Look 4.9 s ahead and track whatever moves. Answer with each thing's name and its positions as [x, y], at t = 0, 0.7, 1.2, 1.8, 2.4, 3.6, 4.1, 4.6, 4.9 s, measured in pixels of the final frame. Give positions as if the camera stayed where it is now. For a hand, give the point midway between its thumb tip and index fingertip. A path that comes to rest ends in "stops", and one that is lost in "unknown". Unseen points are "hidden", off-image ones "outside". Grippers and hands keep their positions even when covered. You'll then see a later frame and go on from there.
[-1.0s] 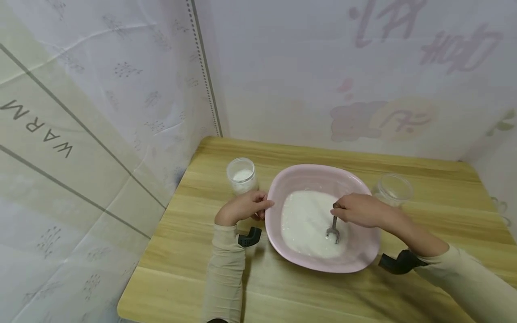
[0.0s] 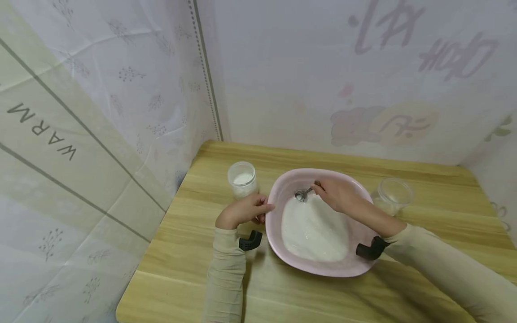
small metal spoon: [305, 193] [349, 215] [318, 243] [295, 208] [328, 196] [295, 222] [322, 198] [345, 235] [316, 234]
right hand: [311, 193] [349, 214] [325, 235] [301, 207] [333, 199] [304, 221] [330, 203] [347, 231] [327, 230]

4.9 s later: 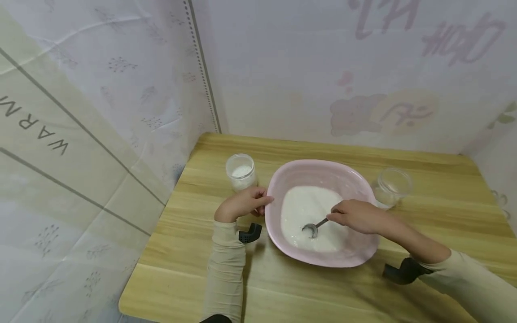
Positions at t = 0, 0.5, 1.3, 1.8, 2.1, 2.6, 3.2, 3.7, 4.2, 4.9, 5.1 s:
small metal spoon: [316, 226] [329, 195] [316, 229] [323, 189] [342, 198] [325, 223] [331, 198] [337, 222] [309, 196] [341, 195] [350, 212]
right hand: [327, 221] [337, 193] [324, 224] [332, 194] [351, 202] [344, 221] [343, 202] [352, 228] [321, 206] [343, 199] [346, 210]

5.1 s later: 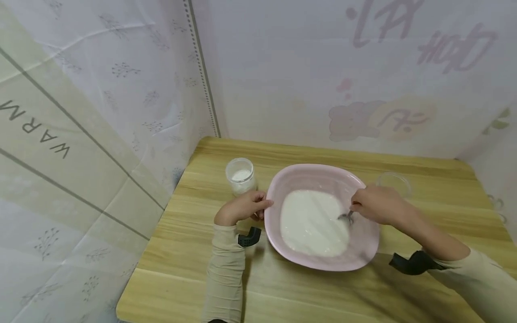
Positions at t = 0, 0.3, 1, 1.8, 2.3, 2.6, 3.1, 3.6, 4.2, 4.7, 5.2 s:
small metal spoon: [348, 215] [320, 241] [322, 198] [307, 223] [307, 194] [325, 191] [340, 222] [310, 214] [337, 211] [312, 218] [333, 206]
right hand: [344, 213] [322, 229] [328, 193] [315, 216] [315, 190] [332, 193] [345, 223] [323, 210] [352, 211] [330, 216] [350, 210]

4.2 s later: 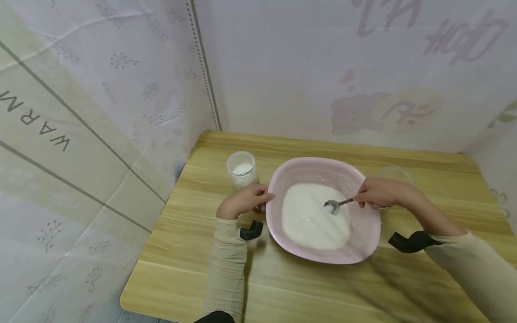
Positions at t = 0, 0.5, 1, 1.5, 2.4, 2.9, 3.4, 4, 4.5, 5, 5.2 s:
small metal spoon: [338, 205] [313, 212] [334, 200] [326, 219] [327, 187] [351, 222] [301, 218] [334, 193] [341, 213] [343, 201] [341, 222]
right hand: [354, 205] [331, 209] [352, 203] [343, 220] [340, 193] [365, 223] [316, 218] [347, 201] [353, 215] [347, 195] [342, 208]

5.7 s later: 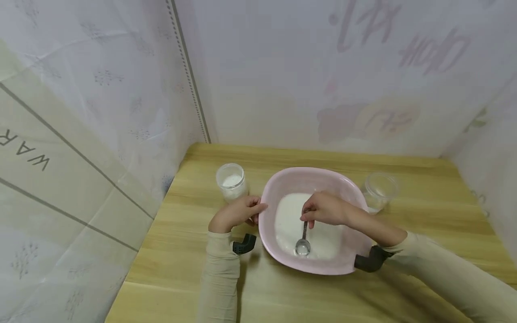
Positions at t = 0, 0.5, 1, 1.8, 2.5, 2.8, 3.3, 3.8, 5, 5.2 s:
small metal spoon: [304, 240] [289, 213] [327, 198] [301, 239] [298, 190] [320, 192] [330, 240] [290, 230] [340, 208] [340, 221]
right hand: [297, 220] [290, 199] [327, 189] [298, 220] [301, 184] [322, 186] [328, 220] [294, 214] [342, 203] [342, 213]

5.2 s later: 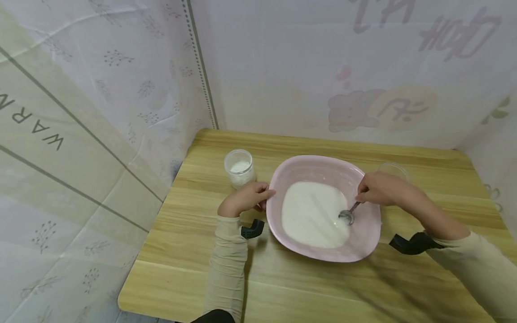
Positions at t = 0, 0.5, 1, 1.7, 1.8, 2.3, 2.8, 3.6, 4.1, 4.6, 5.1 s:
small metal spoon: [350, 212] [311, 225] [306, 184] [342, 213] [336, 219] [302, 203] [335, 190] [304, 206] [340, 200] [328, 203] [302, 216]
right hand: [352, 204] [314, 210] [313, 178] [345, 201] [340, 207] [311, 196] [341, 187] [316, 203] [350, 199] [340, 200] [316, 215]

